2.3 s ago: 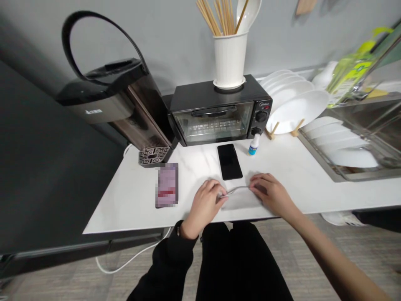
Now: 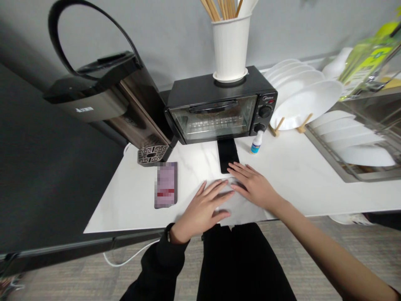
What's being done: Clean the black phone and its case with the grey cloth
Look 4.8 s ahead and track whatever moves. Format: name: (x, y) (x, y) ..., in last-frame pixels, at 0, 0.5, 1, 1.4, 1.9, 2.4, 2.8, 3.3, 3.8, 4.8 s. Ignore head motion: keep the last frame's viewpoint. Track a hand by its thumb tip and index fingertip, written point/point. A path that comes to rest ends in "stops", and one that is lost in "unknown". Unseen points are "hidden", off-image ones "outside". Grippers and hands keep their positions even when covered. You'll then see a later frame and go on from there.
grey cleaning cloth: (241, 205) (240, 196) stops
small white and blue spray bottle: (257, 143) (255, 147) (264, 248) (305, 228) (253, 192) (254, 192) (258, 194) (254, 228) (253, 226) (280, 151)
clear spray bottle cap: (260, 135) (258, 137) (231, 175) (203, 217) (206, 198) (205, 199) (207, 199) (239, 232) (234, 229) (287, 143)
left hand: (229, 215)/(235, 194) (234, 217)/(239, 192) (264, 254)/(241, 245) (210, 206)/(206, 214) (216, 191)/(212, 200) (216, 191)/(212, 200) (218, 195)/(214, 202) (265, 243)/(234, 235) (262, 242)/(232, 234) (240, 205)/(232, 185)
right hand: (231, 187)/(225, 172) (250, 148)/(252, 141) (252, 257)/(254, 253) (299, 214)/(284, 207) (249, 194)/(235, 181) (249, 191)/(236, 184) (255, 194)/(242, 184) (261, 235)/(239, 226) (259, 232)/(237, 223) (273, 159)/(295, 129)

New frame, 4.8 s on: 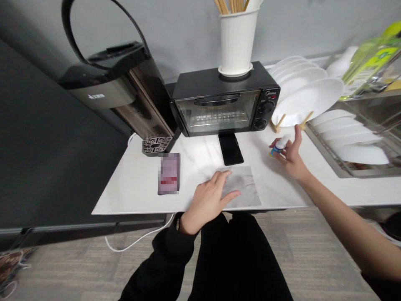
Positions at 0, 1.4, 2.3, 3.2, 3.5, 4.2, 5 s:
black phone: (231, 149) (237, 151) (239, 151) (235, 142) (233, 139) (235, 140) (200, 133)
black-rimmed translucent phone case: hidden (237, 153) (239, 153) (235, 144) (233, 141) (236, 143) (233, 148)
left hand: (238, 193)/(231, 176) (228, 163)/(232, 142) (228, 164)/(232, 143) (228, 156)/(226, 132) (227, 154)/(223, 129) (232, 155)/(229, 128) (207, 139)/(193, 118)
right hand: (272, 153)/(295, 125) (249, 133)/(244, 147) (247, 132)/(245, 144) (251, 125)/(238, 136) (248, 129)/(239, 136) (246, 133)/(243, 131) (248, 139)/(243, 131)

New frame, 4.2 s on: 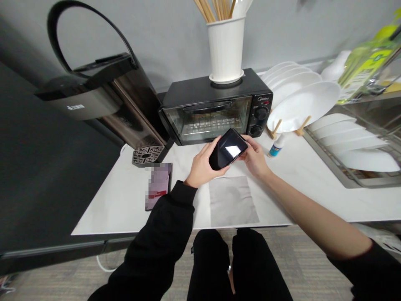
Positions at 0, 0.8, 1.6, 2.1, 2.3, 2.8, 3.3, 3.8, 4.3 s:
grey cleaning cloth: (233, 201) (233, 201) (233, 201) (233, 201) (233, 201) (233, 201) (292, 175) (251, 180) (237, 189)
black phone: (228, 149) (187, 143) (226, 158) (217, 157) (224, 158) stops
black-rimmed translucent phone case: (229, 151) (227, 157) (250, 166) (229, 164) (229, 163) (217, 189) (235, 186) (234, 191) (240, 192)
left hand: (226, 165)/(221, 136) (196, 148)/(180, 127) (225, 169)/(227, 149) (221, 157)/(227, 145) (206, 157)/(210, 144) (205, 199)/(203, 177) (234, 202)/(224, 172) (228, 207)/(222, 175) (231, 213)/(223, 178)
right hand: (239, 141)/(237, 138) (242, 147)/(237, 139) (247, 144)/(242, 137) (238, 146)/(240, 139) (243, 149)/(248, 145) (236, 186)/(236, 177) (294, 179)/(292, 172) (248, 202)/(247, 185) (245, 211)/(238, 200)

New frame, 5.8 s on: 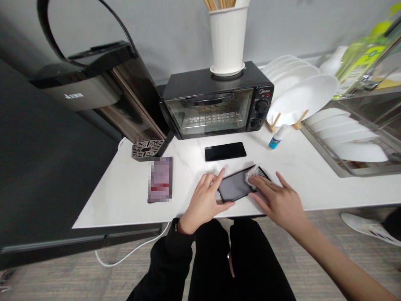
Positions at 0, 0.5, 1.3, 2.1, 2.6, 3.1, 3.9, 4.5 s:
grey cleaning cloth: (254, 176) (225, 187) (229, 188) (224, 188) (253, 171) (225, 183) (227, 180) (249, 170)
left hand: (233, 203)/(226, 168) (227, 199)/(223, 167) (227, 201)/(224, 168) (223, 198)/(225, 168) (231, 199)/(226, 167) (225, 197)/(224, 167) (223, 197)/(223, 166) (232, 199)/(227, 166)
right hand: (252, 196)/(248, 181) (215, 216)/(218, 194) (221, 217)/(221, 196) (210, 215)/(216, 192) (249, 189)/(253, 173) (213, 210)/(220, 186) (207, 205)/(220, 181) (238, 184)/(245, 169)

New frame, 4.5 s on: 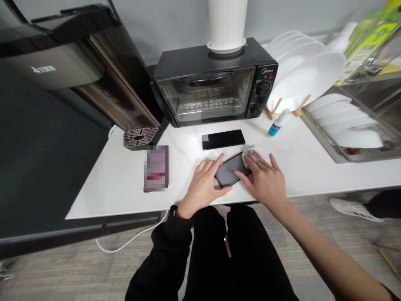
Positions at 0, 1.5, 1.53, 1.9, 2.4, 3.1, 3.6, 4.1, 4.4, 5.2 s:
grey cleaning cloth: (249, 156) (245, 160) (241, 163) (248, 160) (236, 160) (226, 155) (221, 157) (219, 169) stops
black-rimmed translucent phone case: (237, 168) (238, 170) (239, 171) (234, 171) (235, 166) (227, 163) (233, 159) (235, 158) stops
left hand: (230, 187)/(225, 154) (231, 187)/(224, 154) (230, 187)/(224, 154) (224, 187)/(224, 153) (225, 176)/(231, 145) (228, 177)/(223, 146) (225, 178)/(219, 154) (225, 179)/(221, 150) (228, 178)/(225, 148) (231, 180)/(225, 146)
right hand: (237, 172)/(243, 157) (232, 182)/(237, 162) (229, 188)/(233, 166) (251, 184)/(246, 163) (248, 183)/(235, 164) (231, 166)/(229, 160) (226, 179)/(222, 164) (226, 183)/(219, 171) (226, 187)/(219, 172) (227, 175)/(225, 174)

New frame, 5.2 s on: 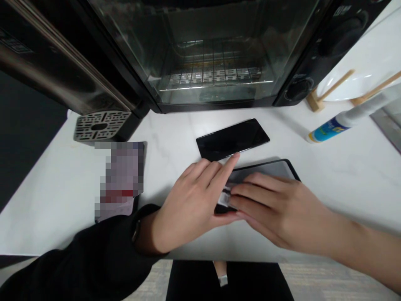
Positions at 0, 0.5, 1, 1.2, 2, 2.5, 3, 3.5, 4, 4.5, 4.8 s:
grey cleaning cloth: (225, 196) (244, 173) (240, 189) (281, 171) (277, 167) (239, 187) (284, 177) (289, 167) (286, 165) (255, 181) (288, 169)
black-rimmed translucent phone case: (257, 180) (259, 182) (260, 187) (255, 187) (256, 193) (266, 190) (263, 194) (261, 193) (263, 196) (268, 194) (262, 196)
left hand: (243, 214)/(239, 155) (244, 217)/(239, 158) (241, 217)/(239, 162) (241, 214)/(239, 161) (243, 221)/(242, 162) (242, 218)/(247, 163) (242, 222)/(245, 165) (242, 222)/(247, 164) (244, 229)/(252, 166) (238, 220)/(247, 165) (242, 225)/(249, 166)
right hand: (240, 215)/(234, 205) (247, 251)/(237, 194) (231, 251)/(230, 208) (259, 228)/(269, 187) (263, 207)/(265, 179) (228, 237)/(228, 205) (274, 217)/(269, 199) (270, 205)/(277, 176) (263, 203)/(269, 178) (250, 230)/(249, 195) (275, 206)/(274, 183)

